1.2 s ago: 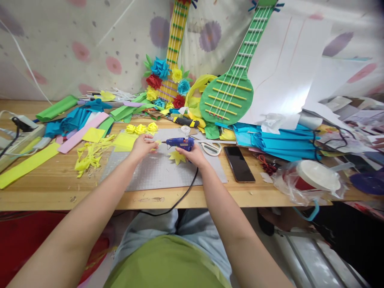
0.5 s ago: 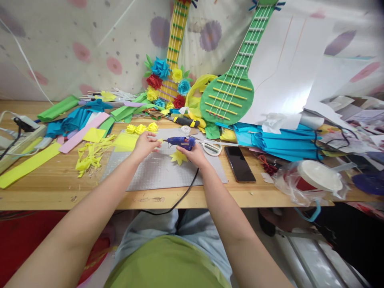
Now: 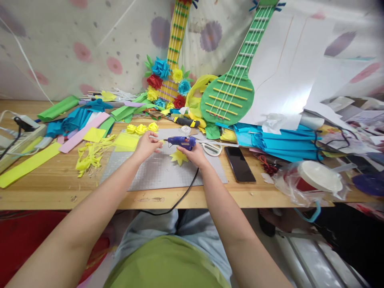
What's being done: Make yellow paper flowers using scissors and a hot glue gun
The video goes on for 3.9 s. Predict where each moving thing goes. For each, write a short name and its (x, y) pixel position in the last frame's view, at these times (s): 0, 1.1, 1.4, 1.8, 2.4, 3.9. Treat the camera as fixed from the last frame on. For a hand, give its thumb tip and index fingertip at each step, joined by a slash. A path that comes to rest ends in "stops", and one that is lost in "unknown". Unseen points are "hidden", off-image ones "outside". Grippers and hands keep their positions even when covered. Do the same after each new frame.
blue hot glue gun: (182, 142) (182, 143) (187, 139) (197, 135) (201, 132) (206, 131)
yellow star-shaped paper flower: (179, 157) (179, 157) (179, 157) (183, 152) (187, 150) (185, 147)
small yellow paper petal: (161, 141) (161, 138) (161, 139) (160, 143) (163, 138) (175, 140)
left hand: (163, 143)/(157, 137) (163, 140)/(156, 138) (164, 141)/(158, 140) (164, 148)/(163, 143) (167, 141)/(164, 142) (173, 142)/(173, 139)
right hand: (177, 147)/(179, 145) (177, 148)/(179, 146) (181, 143)/(183, 145) (191, 136)/(191, 142) (197, 134)/(194, 138) (203, 132)/(201, 136)

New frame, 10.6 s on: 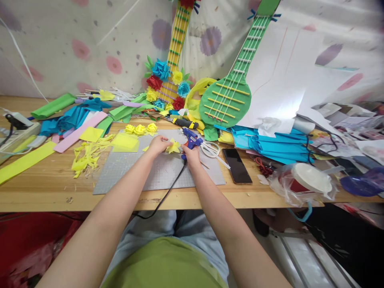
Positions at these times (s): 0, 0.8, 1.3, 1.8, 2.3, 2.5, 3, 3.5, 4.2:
blue hot glue gun: (192, 138) (192, 139) (196, 138) (200, 137) (198, 137) (196, 137) (197, 136) (187, 140) (184, 142)
small yellow paper petal: (146, 149) (146, 149) (146, 149) (146, 149) (150, 148) (149, 145) (149, 141) (155, 141) (160, 141)
left hand: (173, 144)/(168, 141) (174, 145)/(168, 142) (147, 133)/(146, 137) (149, 146)/(146, 145) (152, 144)/(148, 146) (152, 141)/(148, 144) (152, 141)/(147, 136) (159, 140)/(151, 136) (162, 143)/(155, 133)
right hand: (182, 144)/(185, 145) (182, 145)/(186, 144) (186, 143)/(191, 144) (190, 142)/(194, 143) (188, 144)/(190, 144) (186, 144)/(188, 143) (188, 140)/(189, 143) (181, 146)/(184, 149) (178, 149)/(182, 149)

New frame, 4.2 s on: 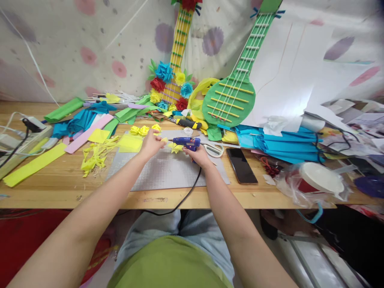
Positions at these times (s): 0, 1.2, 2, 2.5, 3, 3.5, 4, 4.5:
blue hot glue gun: (187, 142) (188, 142) (200, 135) (200, 135) (200, 136) (203, 134) stops
small yellow paper petal: (164, 141) (166, 142) (168, 138) (170, 137) (172, 137) (176, 137) stops
left hand: (166, 143)/(159, 134) (166, 145)/(163, 136) (169, 137)/(166, 138) (174, 138)/(165, 140) (171, 139)/(170, 133) (171, 139)/(172, 137) (172, 142)/(176, 133) (174, 143)/(178, 131)
right hand: (182, 149)/(185, 150) (183, 148)/(186, 150) (194, 140)/(195, 141) (195, 139)/(195, 141) (194, 139)/(195, 142) (197, 137)/(198, 139) stops

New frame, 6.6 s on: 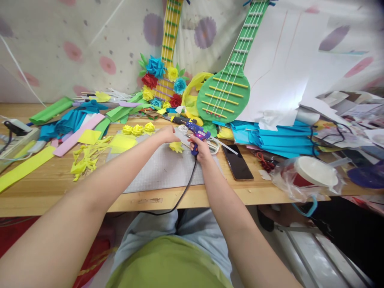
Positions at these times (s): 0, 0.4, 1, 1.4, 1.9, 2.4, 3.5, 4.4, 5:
blue hot glue gun: (197, 131) (198, 133) (198, 133) (198, 132) (198, 133) (197, 132) (186, 138) (182, 140) (189, 136)
small yellow paper petal: (146, 149) (146, 149) (146, 149) (146, 149) (146, 149) (148, 148) (154, 141) (159, 141) (162, 141)
left hand: (181, 142)/(174, 133) (175, 147)/(177, 140) (162, 143)/(160, 144) (143, 147)/(139, 148) (149, 150)/(145, 147) (149, 151)/(144, 148) (158, 144)/(153, 142) (163, 144)/(159, 140) (163, 143)/(157, 139)
right hand: (191, 135)/(192, 138) (192, 136)/(193, 137) (191, 137)/(192, 138) (190, 137)/(192, 138) (191, 137)/(192, 138) (190, 137)/(192, 139) (180, 144)/(183, 148) (178, 146)/(183, 149) (183, 141)/(186, 146)

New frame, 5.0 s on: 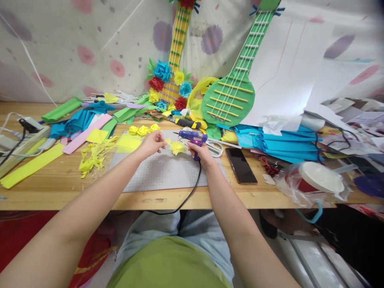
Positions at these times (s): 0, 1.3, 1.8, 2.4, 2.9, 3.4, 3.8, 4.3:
blue hot glue gun: (194, 138) (203, 133) stops
left hand: (169, 144)/(163, 140) (176, 140)/(171, 140) (175, 142)/(169, 143) (174, 141)/(168, 141) (176, 145)/(168, 138) (174, 139)/(168, 139) (178, 146)/(169, 139) (153, 143)/(150, 145)
right hand: (188, 143)/(191, 147) (197, 137)/(198, 140) stops

